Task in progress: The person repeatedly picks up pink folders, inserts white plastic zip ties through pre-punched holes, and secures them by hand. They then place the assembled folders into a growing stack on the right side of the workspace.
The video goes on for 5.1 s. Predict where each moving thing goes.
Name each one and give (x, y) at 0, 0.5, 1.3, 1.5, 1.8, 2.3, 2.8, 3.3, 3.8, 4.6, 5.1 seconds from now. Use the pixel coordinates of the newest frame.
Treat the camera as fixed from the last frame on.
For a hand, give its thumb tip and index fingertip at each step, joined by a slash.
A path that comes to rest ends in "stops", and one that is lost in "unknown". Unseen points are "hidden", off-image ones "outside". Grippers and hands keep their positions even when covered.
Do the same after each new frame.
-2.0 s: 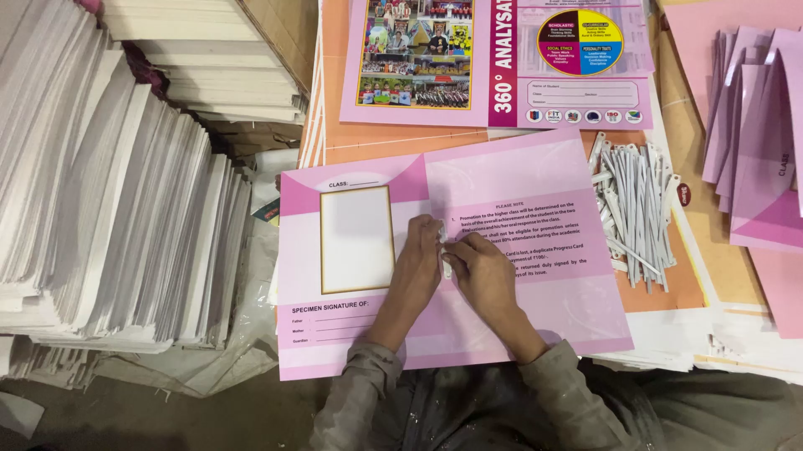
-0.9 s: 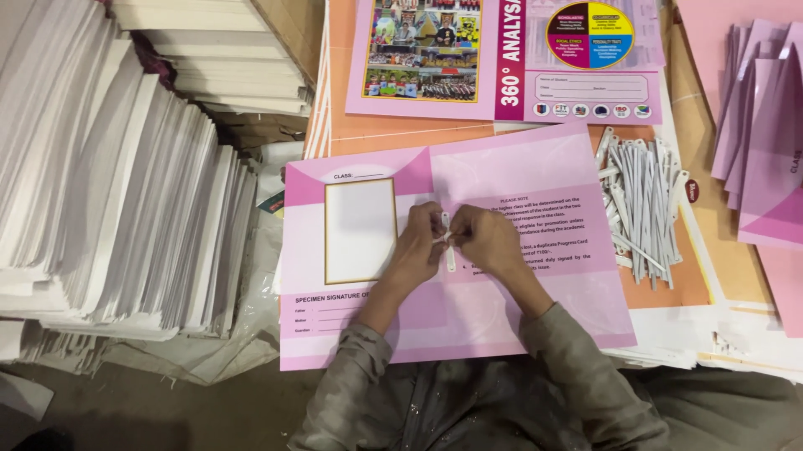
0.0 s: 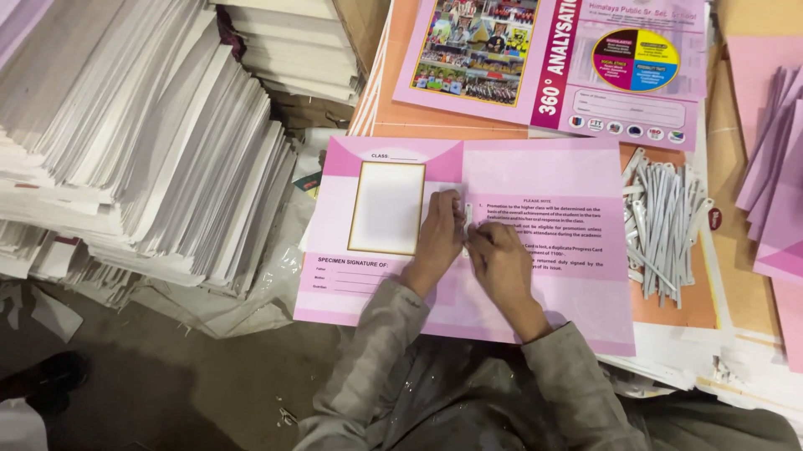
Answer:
pink printed folder: (464, 241) (464, 241) (464, 241) (464, 241) (464, 241) (464, 241) (456, 247) (461, 246) (463, 246) (364, 238) (372, 262)
left hand: (459, 220)/(459, 197) (465, 219)/(462, 201) (468, 225)/(476, 200) (468, 227)/(477, 192) (469, 228)/(477, 190) (467, 246)/(466, 212) (457, 250)/(447, 222) (464, 256)/(467, 231) (467, 252)/(463, 226) (360, 232)/(364, 207) (318, 286)/(295, 265)
right hand: (469, 242)/(468, 231) (474, 242)/(472, 232) (477, 240)/(475, 226) (479, 224)/(478, 220) (480, 226)/(480, 219) (478, 241)/(478, 232) (593, 315)/(621, 294) (635, 293)/(631, 281) (642, 292)/(635, 276) (394, 306)/(410, 255) (400, 362)/(414, 282)

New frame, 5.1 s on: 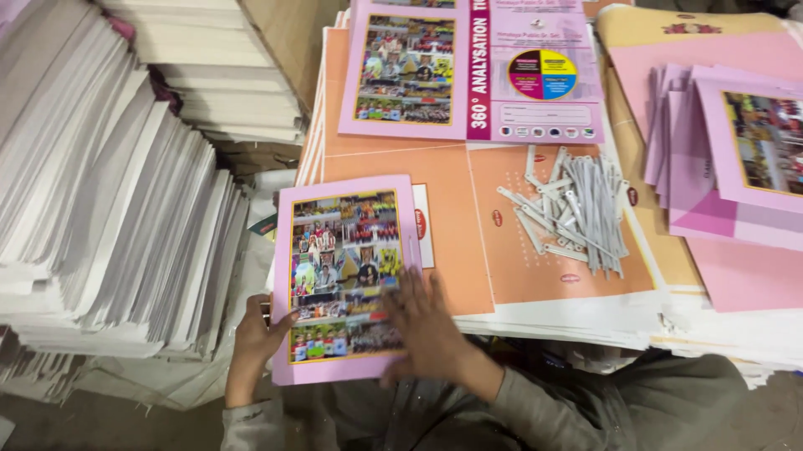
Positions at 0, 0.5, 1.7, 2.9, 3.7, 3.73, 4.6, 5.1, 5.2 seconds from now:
pink printed folder: (348, 281) (322, 298) outside (793, 143) stops
pink printed folder: (476, 71) (476, 71) (476, 71) (484, 51) (471, 80) (471, 78) outside (465, 146) (440, 189)
left hand: (296, 313)/(270, 297) (291, 373)/(276, 366) (480, 441)/(496, 428) (451, 310)/(455, 303) (447, 310)/(450, 306) (447, 309)/(450, 306) (449, 291)/(451, 272) (340, 299)/(332, 289) (327, 316)/(323, 313)
right hand: (387, 373)/(390, 293) (398, 275)/(389, 264) (795, 229)/(786, 185) (502, 119)/(495, 118) (478, 163)/(472, 119) (480, 163)/(470, 115) outside (593, 233)/(594, 219) (589, 226)/(593, 218)

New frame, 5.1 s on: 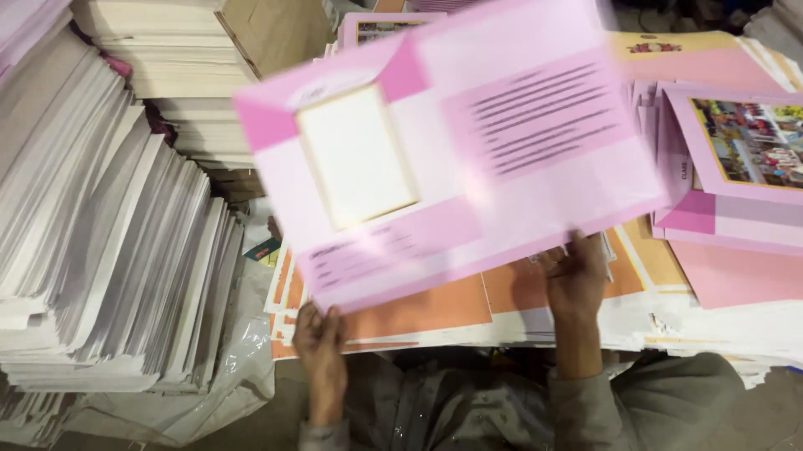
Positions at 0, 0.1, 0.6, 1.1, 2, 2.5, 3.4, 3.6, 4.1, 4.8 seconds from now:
pink printed folder: (452, 157) (430, 197) (422, 238) (397, 218) (404, 222) (385, 208) (401, 223) (397, 220) (400, 228) (401, 227)
thin white plastic tie: hidden hidden hidden hidden hidden hidden (533, 198) (515, 195) (471, 187) (470, 195)
left hand: (334, 309)/(326, 300) (320, 327)/(316, 324) (324, 324)/(316, 319) (373, 304)/(358, 268) (453, 168)/(437, 135) (340, 189)/(323, 151) (361, 202)/(366, 175) (364, 206)/(370, 181) (338, 195)/(333, 173) (333, 196)/(325, 173)
right hand: (572, 237)/(572, 224) (569, 231)/(572, 225) (514, 279)/(510, 248) (413, 307)/(392, 281) (421, 306)/(414, 271) (417, 304)/(414, 266) (529, 204)/(528, 196) (499, 187)/(479, 171) (485, 186)/(472, 182) (469, 203)/(470, 191)

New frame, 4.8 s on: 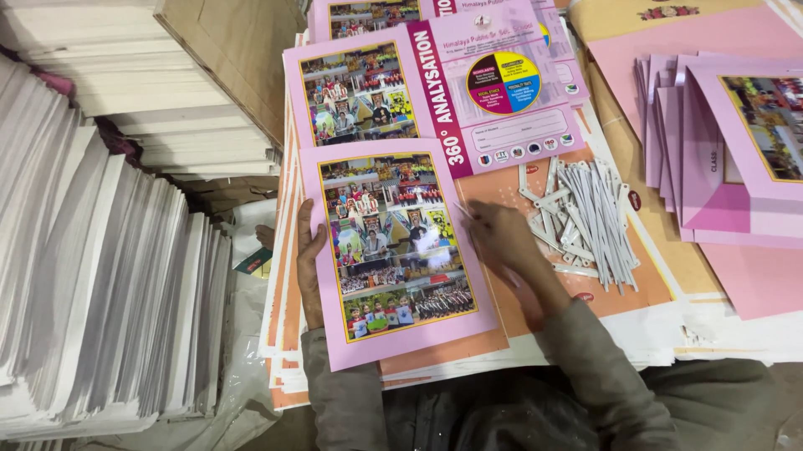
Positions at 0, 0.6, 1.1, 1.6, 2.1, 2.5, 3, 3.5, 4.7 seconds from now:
pink printed folder: (395, 251) (396, 253) (397, 252) (395, 252) (395, 252) (392, 252) (399, 244) (444, 248) (443, 255)
thin white plastic tie: (465, 213) (474, 230) (486, 240) (483, 228) (486, 229) (481, 233) (476, 228) hidden (445, 273)
left hand: (318, 230)/(307, 204) (321, 228)/(311, 202) (323, 227)/(311, 201) (323, 227)/(310, 200) (330, 231)/(307, 199) (337, 234)/(307, 200) (365, 252)/(323, 208) (493, 288)/(464, 207) (429, 230)/(418, 199)
right hand: (465, 222)/(465, 207) (486, 249)/(484, 256) (493, 249)/(479, 244) (477, 238)/(478, 235) (475, 248)/(479, 238) (468, 257)/(476, 245) (485, 230)/(478, 221) (497, 251)/(492, 242) (447, 280)/(446, 269)

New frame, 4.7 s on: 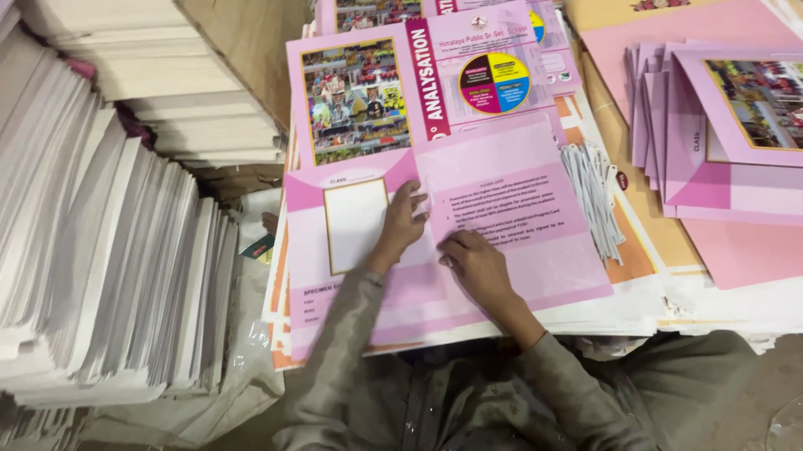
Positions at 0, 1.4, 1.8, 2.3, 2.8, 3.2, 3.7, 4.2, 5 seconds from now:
pink printed folder: (439, 236) (370, 262) (370, 272) (445, 261) stops
thin white plastic tie: (442, 254) (381, 247) (370, 254) (450, 246) (447, 249) (446, 248) (447, 248) (449, 258) (442, 250)
white plastic fastener bar: hidden hidden (559, 231) (468, 221) (458, 235) (457, 234) (458, 237) (452, 242) (444, 245)
left hand: (428, 213)/(417, 182) (367, 225)/(370, 218) (371, 227)/(365, 223) (449, 218)/(442, 214) (445, 219)/(440, 214) (446, 218)/(440, 215) (441, 219)/(440, 213) (455, 265)/(453, 261) (442, 269)/(428, 237)
right hand: (441, 259)/(441, 248) (621, 216)/(623, 208) (569, 238)/(571, 230) (471, 217)/(464, 216) (458, 226)/(454, 223) (457, 225)/(453, 223) (453, 228)/(450, 224) (445, 226)/(447, 223) (444, 237)/(451, 224)

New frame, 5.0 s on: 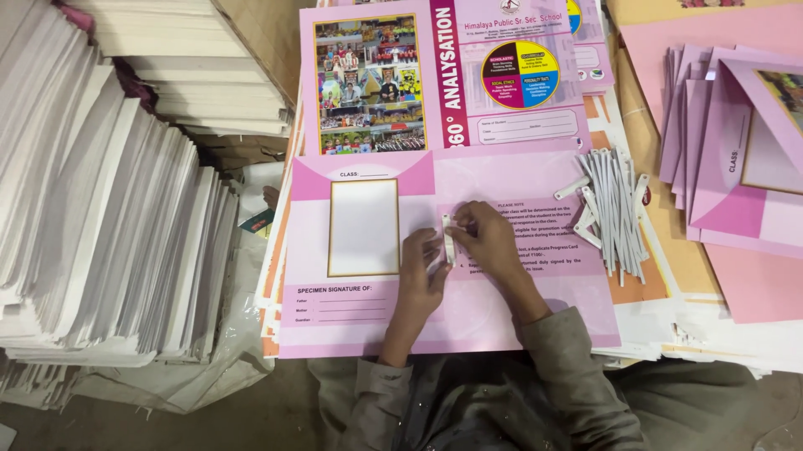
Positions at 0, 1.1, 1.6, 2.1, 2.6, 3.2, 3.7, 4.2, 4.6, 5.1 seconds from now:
left hand: (445, 265)/(432, 231) (448, 265)/(440, 206) (440, 249)/(438, 209) (442, 247)/(437, 209) (442, 247)/(437, 208) (445, 247)/(440, 208) (441, 246)/(440, 209) (441, 235)/(440, 204) (439, 228)/(436, 197) (440, 228)/(437, 198)
right hand: (449, 232)/(457, 218) (456, 212)/(448, 212) (445, 222)/(456, 213) (441, 218)/(454, 213) (453, 221)/(455, 213) (466, 225)/(455, 218) (453, 230)/(447, 223) (449, 231)/(452, 222) (459, 244)/(454, 226) (452, 260)/(463, 247)

